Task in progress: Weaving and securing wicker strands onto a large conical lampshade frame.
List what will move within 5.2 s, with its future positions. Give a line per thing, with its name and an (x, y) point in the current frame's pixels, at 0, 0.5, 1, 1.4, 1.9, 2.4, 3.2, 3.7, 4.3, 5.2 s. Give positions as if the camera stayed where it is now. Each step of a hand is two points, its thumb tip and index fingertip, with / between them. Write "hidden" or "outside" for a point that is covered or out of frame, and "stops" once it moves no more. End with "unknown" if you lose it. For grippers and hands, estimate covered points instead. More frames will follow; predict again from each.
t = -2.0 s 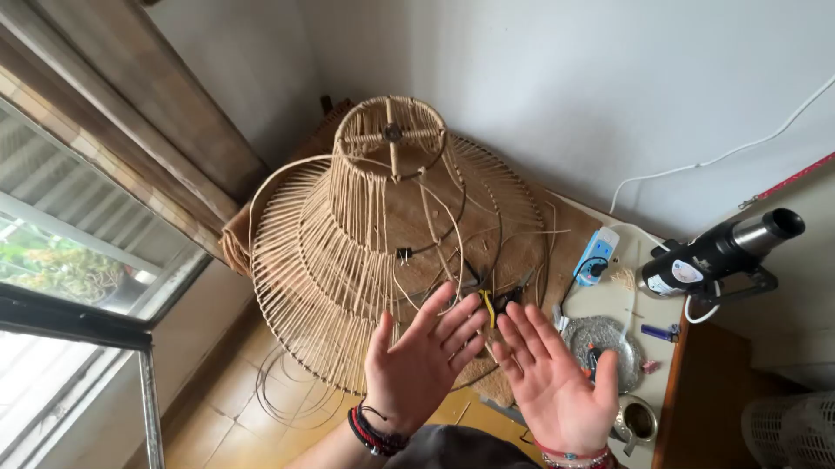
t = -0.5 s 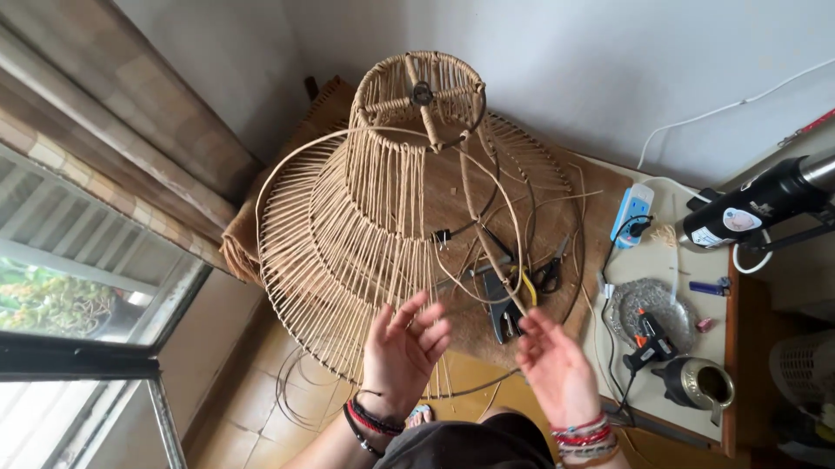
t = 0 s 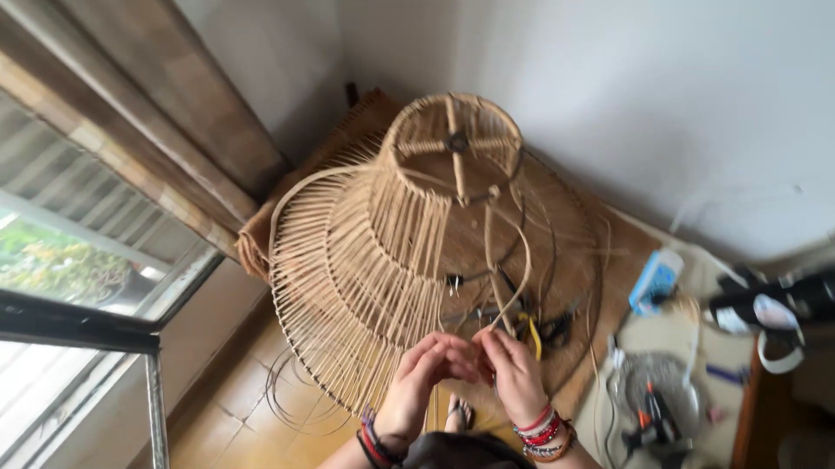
black binder clip: (454, 280) (454, 280) (454, 280) (454, 280) (452, 286) (435, 311) (519, 213) (521, 183) (511, 162) (511, 162)
long wicker strand: (524, 254) (372, 143) (404, 105) (372, 84) (371, 73) (372, 69) (395, 76) (384, 77) (358, 345) (439, 297)
left hand: (444, 343)/(467, 350) (428, 209)/(439, 189) (457, 185)/(445, 188) (442, 158)/(440, 167) (448, 168)/(437, 169) (447, 166)/(439, 170) (459, 177)/(450, 172) (459, 179)/(452, 175) (424, 317)/(434, 313) (451, 179)/(439, 175)
right hand: (485, 335)/(470, 351) (441, 332)/(453, 337) (457, 218)/(451, 231) (459, 307)/(457, 310) (450, 295)/(446, 299) (432, 321)/(431, 304) (527, 221)/(527, 223) (536, 182)/(529, 184) (511, 241)/(505, 239) (458, 228)/(455, 237)

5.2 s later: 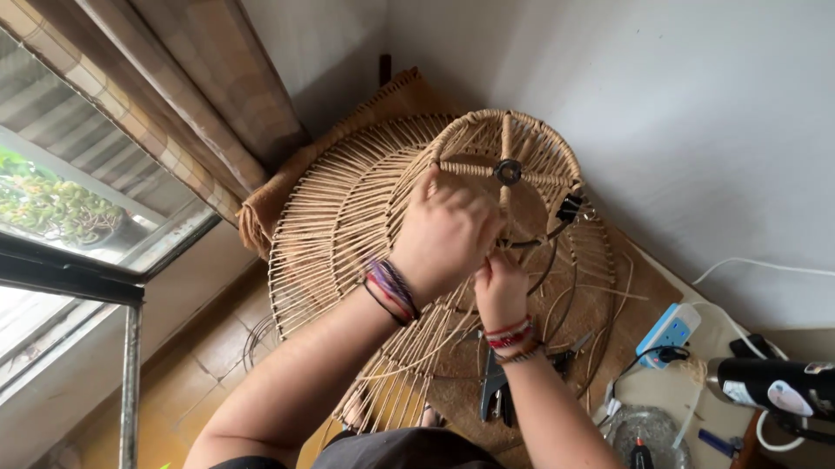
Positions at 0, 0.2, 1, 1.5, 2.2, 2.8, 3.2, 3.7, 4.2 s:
long wicker strand: (457, 339) (455, 332) (522, 206) (536, 255) (490, 300) (484, 343) (467, 379) (508, 307) (482, 328)
left hand: (503, 222)/(488, 211) (494, 226)/(476, 235) (529, 240)/(516, 237) (506, 346)/(491, 352) (491, 355)/(501, 353) (473, 327)/(481, 345) (466, 324)/(471, 347) (486, 368)/(472, 380) (480, 363)/(455, 386)
right hand: (487, 259)/(482, 268) (478, 243)/(477, 261) (484, 310)/(496, 278) (542, 315)/(509, 308) (464, 398)/(466, 395) (513, 318)/(488, 330) (520, 284)/(462, 268) (483, 381)/(474, 336) (471, 368)/(459, 327)

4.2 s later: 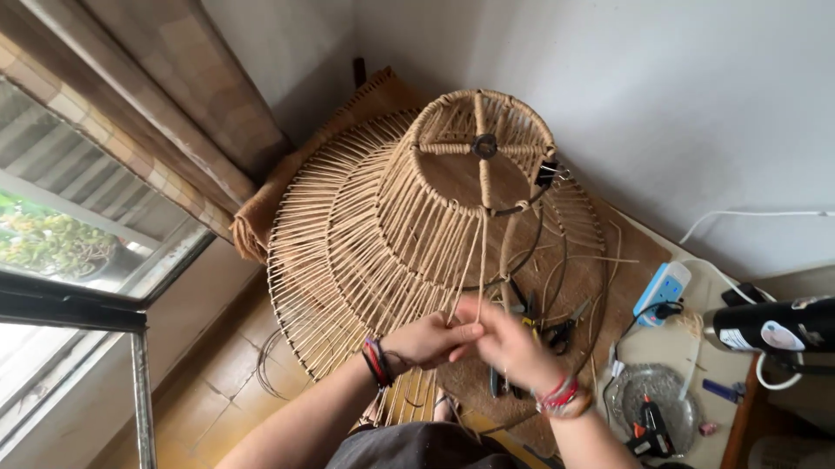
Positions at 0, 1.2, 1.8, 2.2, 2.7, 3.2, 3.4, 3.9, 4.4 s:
long wicker strand: (479, 300) (472, 308) (479, 301) (480, 304) (498, 334) (479, 339) (473, 336) (464, 340) (465, 347)
left hand: (480, 332)/(460, 357) (467, 318)/(450, 348) (431, 307)/(423, 294) (455, 335)/(469, 311) (481, 364)/(477, 384) (469, 359)/(461, 376) (459, 349)/(462, 366) (468, 359)/(464, 352) (459, 355)/(466, 371)
right hand: (472, 339)/(457, 302) (466, 358)/(465, 346) (473, 322)/(466, 340) (457, 404)/(468, 426) (472, 367)/(457, 362) (457, 377)/(444, 362) (468, 380)/(461, 392) (465, 374)/(457, 383) (457, 395)/(476, 428)

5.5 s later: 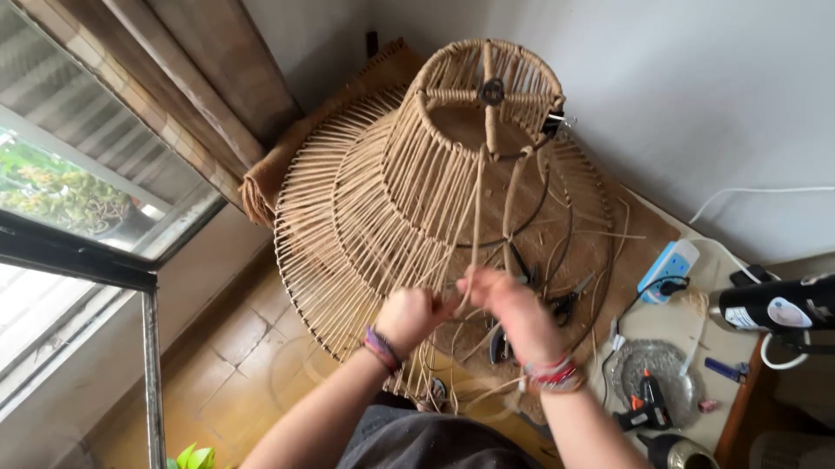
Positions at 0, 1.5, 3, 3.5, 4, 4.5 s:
long wicker strand: (467, 293) (466, 332) (462, 354) (464, 359) (464, 359) (469, 366)
left hand: (465, 310)/(435, 326) (457, 304)/(453, 307) (464, 330)/(443, 334) (431, 291)/(446, 307) (432, 289)/(443, 303) (431, 283)/(447, 302)
right hand: (493, 279)/(460, 271) (474, 316)/(463, 320) (464, 362)/(452, 360) (435, 253)/(448, 218) (471, 216)/(428, 235) (453, 276)/(449, 304)

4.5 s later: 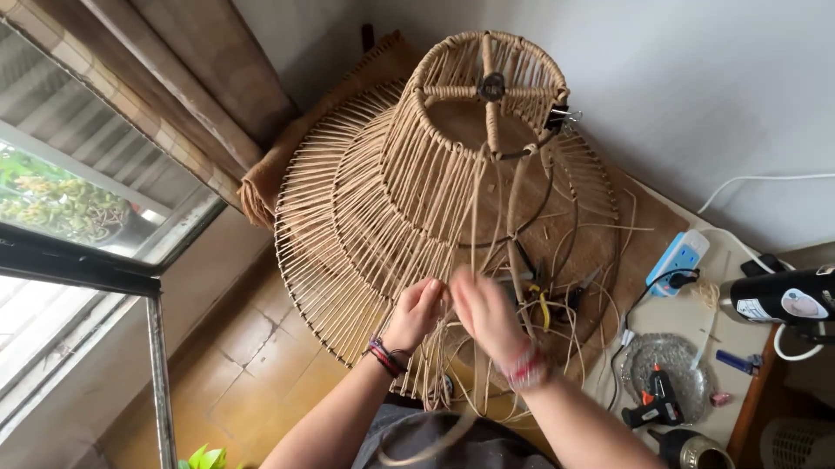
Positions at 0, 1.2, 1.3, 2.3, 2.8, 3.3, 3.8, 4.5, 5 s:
long wicker strand: (476, 365) (481, 349) (475, 366) (490, 366) (499, 357) (513, 349) (477, 340) (496, 306) (489, 354)
left hand: (436, 280)/(452, 298) (435, 289)/(423, 293) (441, 278)/(435, 289) (465, 260)/(477, 271) (458, 255)/(475, 266) (481, 228)/(490, 241) (429, 316)/(421, 289) (460, 249)/(473, 246) (457, 314)/(458, 349)
right hand: (458, 274)/(455, 302) (500, 359)/(498, 351) (481, 343)/(469, 316) (476, 285)/(475, 279) (453, 246)/(461, 244) (466, 242)/(463, 234) (486, 277)/(492, 273) (576, 239)/(570, 232) (477, 390)/(484, 410)

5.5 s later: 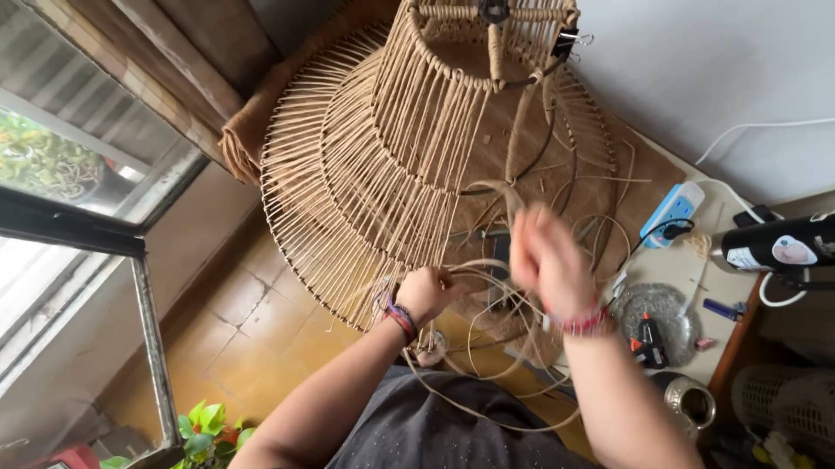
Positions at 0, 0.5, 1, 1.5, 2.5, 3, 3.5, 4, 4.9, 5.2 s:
long wicker strand: (489, 293) (495, 295) (487, 292) (489, 286) (448, 298) (409, 310) (414, 339) (392, 349) (399, 326) (403, 311)
conical wicker lampshade frame: (441, 146) (441, 146) (441, 146) (441, 146) (429, 152) (429, 158) stops
left hand: (470, 293)/(455, 294) (455, 263)/(442, 285) (458, 272)/(451, 273) (435, 261)/(438, 271) (389, 255)/(398, 258) (376, 261)/(384, 268) (377, 267)/(388, 274) (388, 274)/(393, 294) (375, 276)/(374, 279) (379, 279)/(382, 277)
right hand: (505, 234)/(497, 242) (471, 190)/(469, 183) (457, 185)/(464, 208) (502, 178)/(516, 159) (478, 147)/(472, 160) (431, 265)/(456, 249) (419, 363)/(435, 374) (391, 356)/(376, 369) (466, 227)/(469, 190) (419, 205)/(421, 197)

